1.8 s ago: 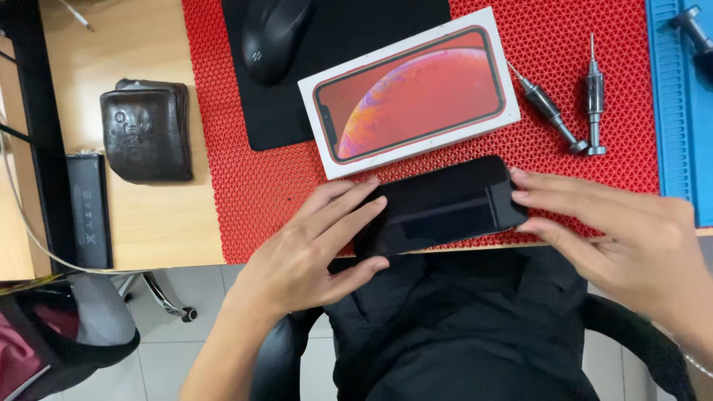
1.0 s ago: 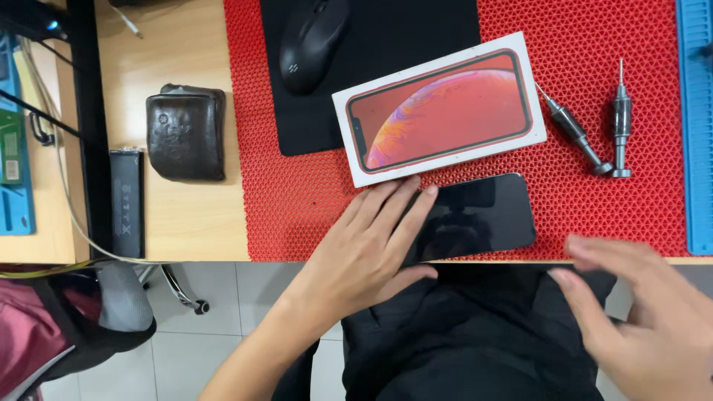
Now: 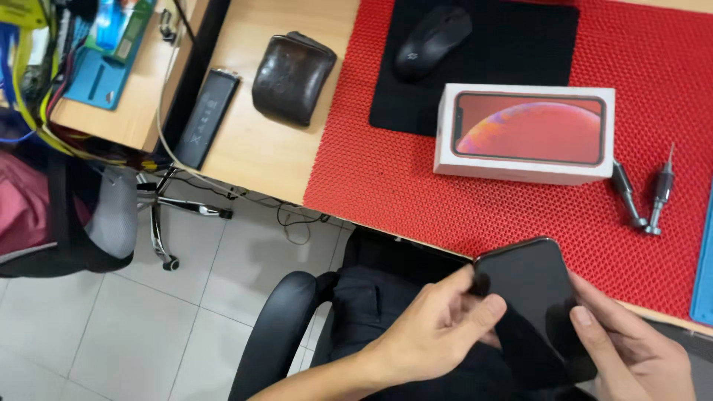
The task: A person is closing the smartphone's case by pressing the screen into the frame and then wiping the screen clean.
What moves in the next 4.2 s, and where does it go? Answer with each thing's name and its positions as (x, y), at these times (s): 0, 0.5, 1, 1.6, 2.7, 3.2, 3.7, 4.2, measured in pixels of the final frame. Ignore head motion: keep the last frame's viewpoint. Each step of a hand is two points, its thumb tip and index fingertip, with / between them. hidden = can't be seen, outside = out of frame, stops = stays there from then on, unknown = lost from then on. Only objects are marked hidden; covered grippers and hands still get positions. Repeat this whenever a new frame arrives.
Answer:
black smartphone: (535, 317) (518, 301) (528, 292) (548, 304) (566, 320) (566, 325) (525, 322) (534, 324)
left hand: (500, 310)/(506, 301) (464, 282)/(490, 279) (456, 286)/(497, 289) (457, 309)/(473, 252) (452, 317)/(479, 266) (454, 323)/(472, 271) (441, 314)/(455, 269) (456, 333)/(467, 279)
right hand: (571, 322)/(574, 282) (530, 369)/(580, 268) (606, 346)/(600, 288) (642, 333)/(623, 298) (675, 344)/(653, 305) (649, 348)/(661, 293) (594, 383)/(591, 379) (612, 371)/(599, 345)

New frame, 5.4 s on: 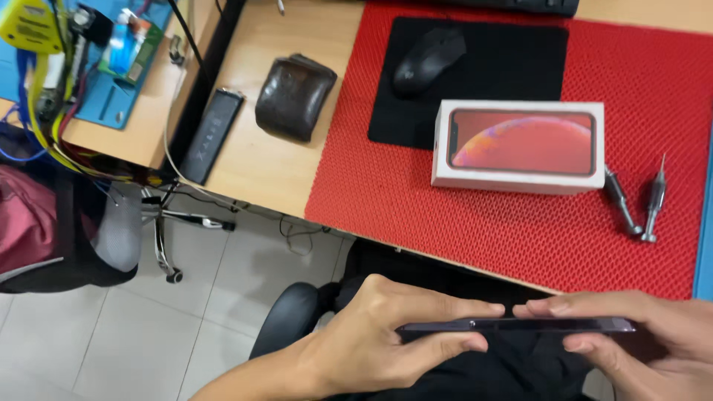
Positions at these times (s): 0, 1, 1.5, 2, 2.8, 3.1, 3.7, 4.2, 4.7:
black smartphone: (515, 326) (488, 314) (478, 235) (455, 242) (447, 241) (439, 248) (442, 258) (445, 260) (453, 262)
left hand: (481, 356)/(499, 316) (453, 302)/(457, 309) (347, 262)/(438, 191) (343, 219)/(462, 196) (345, 228)/(454, 200) (344, 235)/(418, 187) (345, 235)/(426, 195) (347, 230)/(452, 217) (366, 229)/(437, 190)
right hand: (563, 346)/(550, 314) (563, 362)/(560, 305) (558, 306)/(576, 241) (534, 321)/(532, 235) (520, 326)/(526, 243) (500, 327)/(499, 254) (512, 315)/(505, 269) (513, 345)/(508, 329) (505, 367)/(502, 349)

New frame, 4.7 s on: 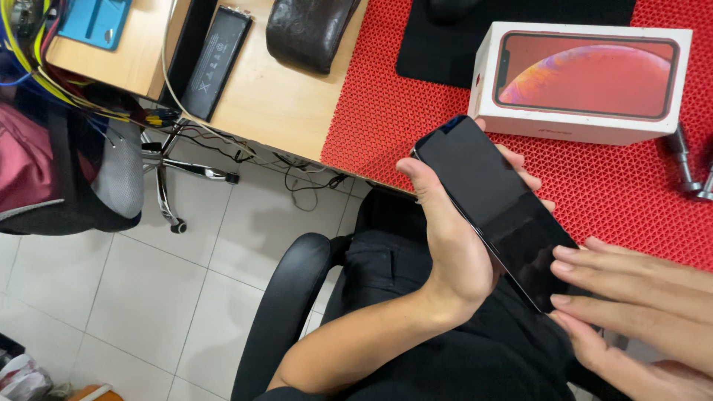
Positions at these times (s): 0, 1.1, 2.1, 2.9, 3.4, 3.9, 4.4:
black smartphone: (499, 214) (505, 215) (501, 209) (500, 225) (505, 236) (523, 247) (500, 229)
left hand: (401, 174)/(485, 133) (406, 181)/(491, 135) (405, 183)/(518, 165) (394, 181)/(492, 137) (406, 175)/(520, 149) (452, 157)/(585, 173) (430, 162)/(539, 141)
right hand: (548, 326)/(548, 308) (591, 369)/(575, 319) (559, 325)/(565, 319) (580, 347)/(579, 332) (613, 374)/(590, 332) (625, 351)/(638, 323) (540, 334)/(560, 332)

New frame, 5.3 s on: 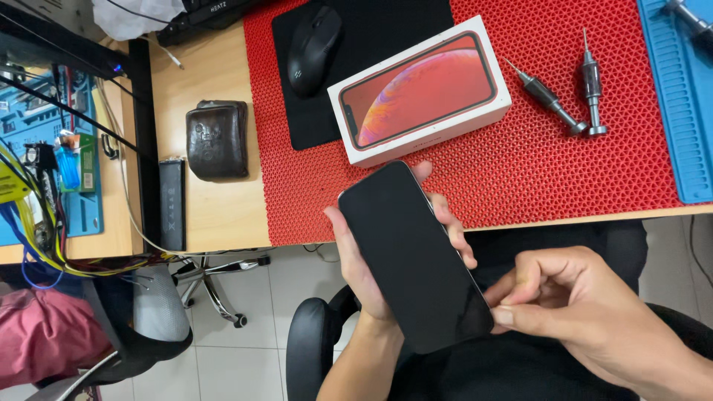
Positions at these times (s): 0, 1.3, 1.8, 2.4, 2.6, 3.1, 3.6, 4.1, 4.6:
black smartphone: (414, 256) (449, 270) (456, 267) (455, 123) (446, 96) (439, 99) (415, 112) (431, 190) (429, 182)
white iPhone box with red phone picture: (419, 90) (419, 90) (419, 90) (419, 90) (419, 90) (419, 90) (419, 90) (448, 14) (447, 14)
left hand: (328, 214)/(427, 171) (374, 210)/(457, 179) (388, 201)/(468, 175) (487, 14)/(460, 69) (533, 77)/(490, 21) (453, 150)/(489, 20) (437, 168)/(426, 58) (448, 237)/(445, 153) (403, 231)/(398, 159)
right hand: (494, 317)/(524, 320) (491, 273)/(517, 274) (498, 239)/(513, 236) (505, 150)/(516, 125) (479, 144)/(490, 124) (464, 143)/(479, 139) (527, 133)/(513, 32) (520, 57)/outside (505, 236)/(486, 124)

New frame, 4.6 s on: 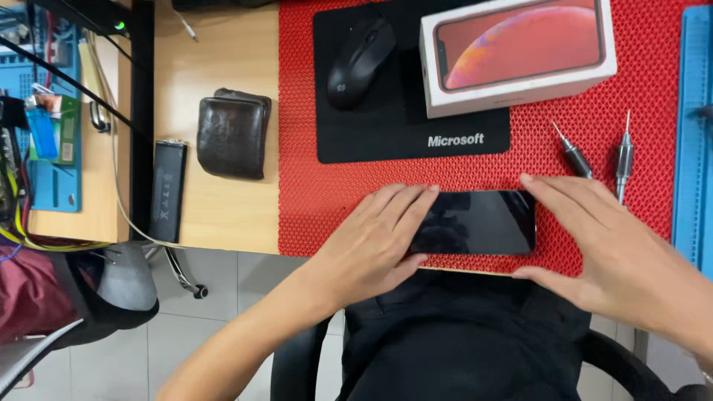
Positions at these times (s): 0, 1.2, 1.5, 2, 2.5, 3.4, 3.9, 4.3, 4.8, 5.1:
black smartphone: (462, 223) (467, 231) (468, 229) (463, 230) (465, 230) (471, 228) stops
left hand: (425, 263)/(438, 196) (437, 267)/(430, 209) (438, 268)/(429, 210) (436, 270)/(428, 209) (440, 268)/(430, 209) (485, 266)/(473, 197) (489, 265)/(472, 199) stops
right hand: (522, 283)/(526, 176) (490, 287)/(475, 315) (486, 261)/(466, 296) (483, 263)/(465, 298) (486, 262)/(467, 297) (514, 256)/(502, 298) (525, 254)/(507, 294) (500, 259)/(487, 297) (513, 253)/(499, 291) (525, 251)/(511, 289)

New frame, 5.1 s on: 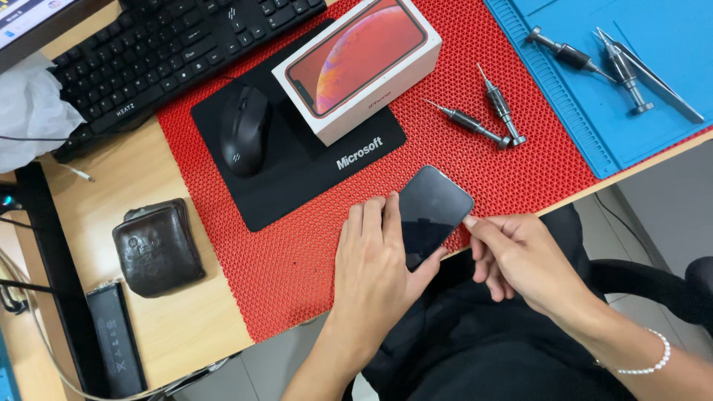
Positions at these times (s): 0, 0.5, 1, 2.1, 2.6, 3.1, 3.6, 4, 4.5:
black smartphone: (414, 228) (413, 230) (416, 236) (451, 253) (415, 253) (373, 239) (390, 220) (388, 232) (382, 226)
small thin pry pick: hidden hidden hidden outside outside outside (481, 156) (423, 178) (423, 186)
left hand: (444, 254)/(394, 200) (444, 249)/(396, 203) (450, 254)/(390, 209) (415, 278)/(404, 254) (339, 236)/(418, 204) (295, 216)/(386, 187) (302, 213)/(396, 163) (299, 232)/(395, 175) (292, 237)/(392, 175)
right hand: (467, 225)/(475, 266) (467, 222)/(473, 268) (483, 268)/(475, 277) (478, 281)/(463, 242) (610, 90)/(593, 94) outside (499, 153)/(471, 141) (429, 166)/(422, 175) (430, 174)/(431, 179)

